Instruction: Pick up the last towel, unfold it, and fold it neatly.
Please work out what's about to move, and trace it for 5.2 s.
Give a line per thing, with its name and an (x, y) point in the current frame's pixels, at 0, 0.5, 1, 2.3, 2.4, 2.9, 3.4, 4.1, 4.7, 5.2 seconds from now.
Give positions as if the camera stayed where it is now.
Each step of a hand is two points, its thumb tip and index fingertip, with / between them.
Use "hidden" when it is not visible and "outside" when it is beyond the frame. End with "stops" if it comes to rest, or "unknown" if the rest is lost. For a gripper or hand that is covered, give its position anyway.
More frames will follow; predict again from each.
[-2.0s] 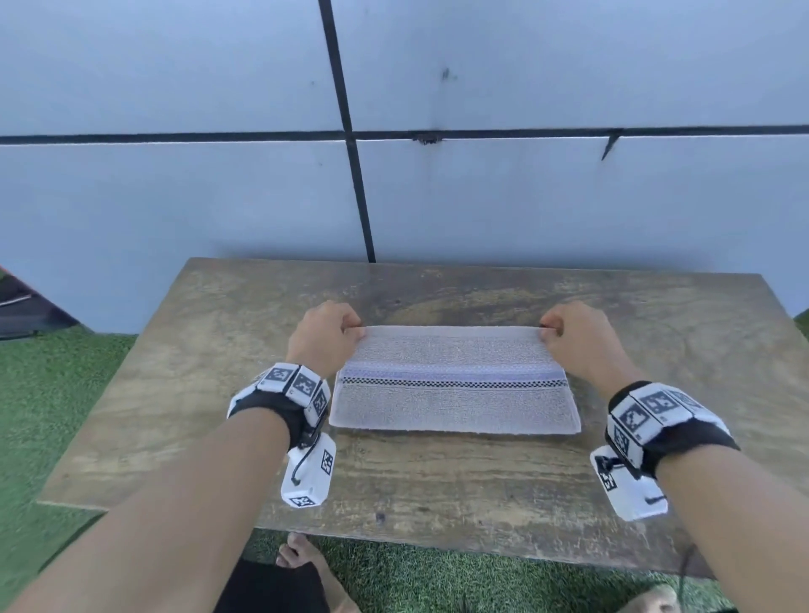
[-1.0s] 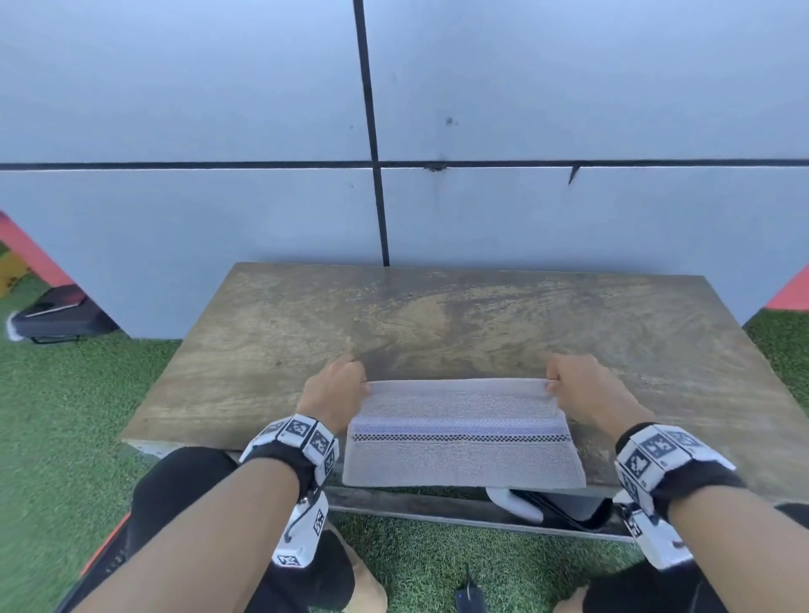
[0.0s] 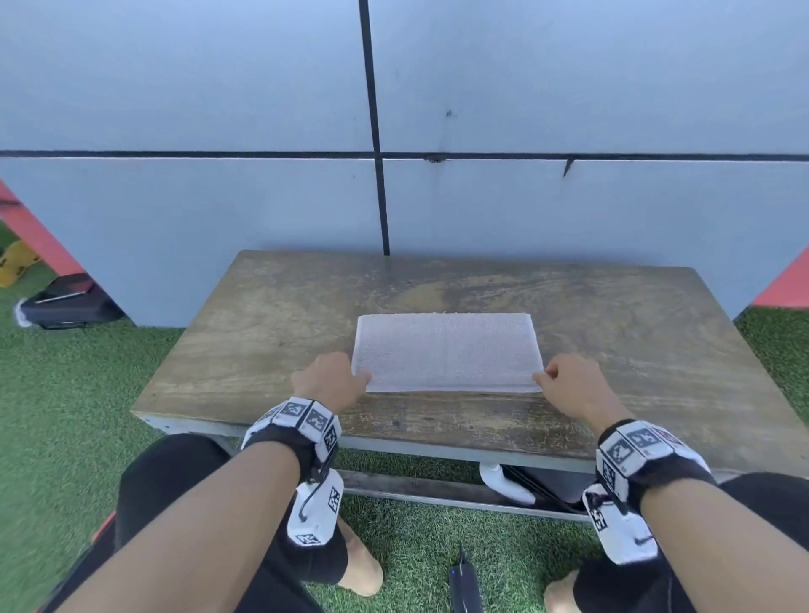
white towel with checkered stripe: (446, 353) (447, 356) (449, 355) (444, 357) (444, 357) (442, 359) (452, 363) (454, 375) (452, 370) (447, 367)
left hand: (365, 372)/(343, 388) (350, 380)/(342, 385) (428, 335)/(435, 319) (418, 350)/(411, 320) (412, 351)/(405, 320) (403, 357)/(388, 329) (401, 382)/(412, 375) (403, 432)/(424, 385) (425, 358)/(428, 371) (423, 357)/(415, 372)
right hand: (537, 374)/(559, 388) (543, 389)/(565, 391) (472, 344)/(475, 319) (478, 350)/(494, 321) (485, 351)/(503, 323) (494, 354)/(505, 351) (510, 392)/(489, 348) (517, 428)/(488, 374) (480, 396)/(469, 392) (475, 364)/(473, 356)

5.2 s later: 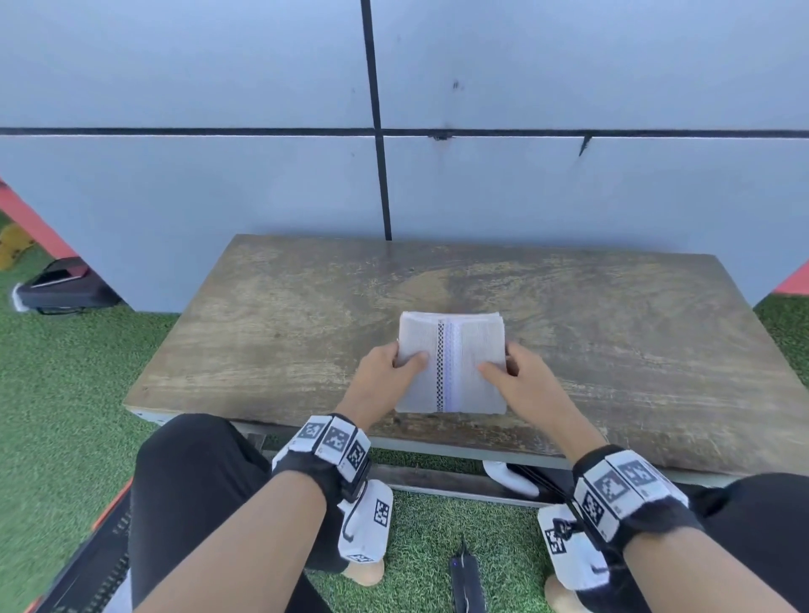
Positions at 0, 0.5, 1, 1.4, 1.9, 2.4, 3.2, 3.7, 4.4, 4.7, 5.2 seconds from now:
white towel with checkered stripe: (451, 363) (453, 356) (452, 354) (453, 355) (454, 356) (456, 351) (417, 340) stops
left hand: (426, 352)/(417, 367) (426, 334)/(405, 357) (424, 332)/(405, 358) (424, 329)/(405, 356) (418, 352)/(409, 334) (456, 358)/(435, 330) (452, 360)/(453, 338) (450, 366)/(457, 341) (467, 361)/(472, 340) (467, 356)/(470, 338) (403, 334)/(398, 306)
right hand: (481, 360)/(479, 352) (486, 347)/(494, 359) (489, 347)/(491, 348) (489, 345)/(494, 353) (494, 349)/(502, 359) (519, 368)/(509, 326) (498, 385)/(474, 356) (496, 392)/(463, 371) (485, 397)/(461, 375) (493, 356)/(474, 354) (412, 328)/(420, 301)

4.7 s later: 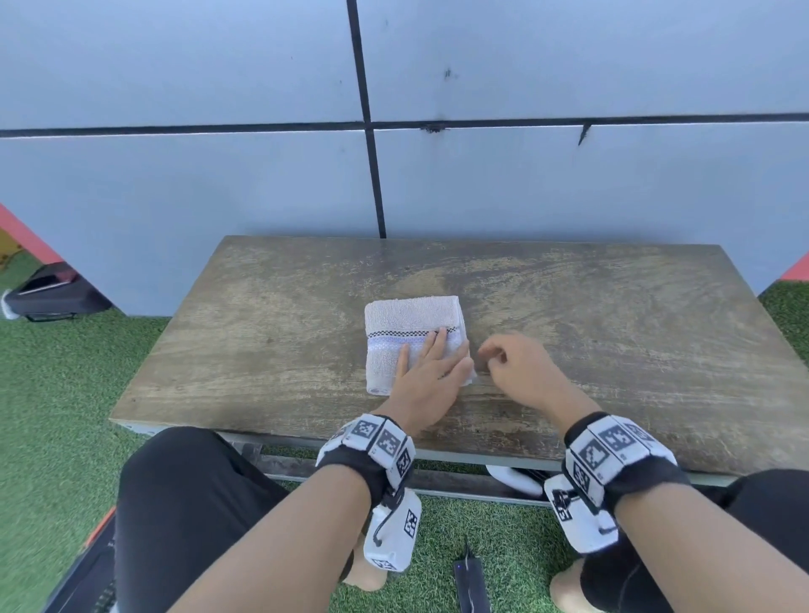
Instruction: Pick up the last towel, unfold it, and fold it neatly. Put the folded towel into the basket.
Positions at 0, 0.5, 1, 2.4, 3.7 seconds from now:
white towel with checkered stripe: (417, 344) (413, 344) (412, 345) (420, 379) outside
left hand: (467, 359)/(469, 339) (399, 337)/(393, 307) (400, 336)/(388, 306) (392, 368)/(373, 367) outside
right hand: (493, 358)/(474, 356) (408, 331)/(416, 302) (413, 332)/(421, 301) (444, 371)/(439, 346) outside/(96, 601)

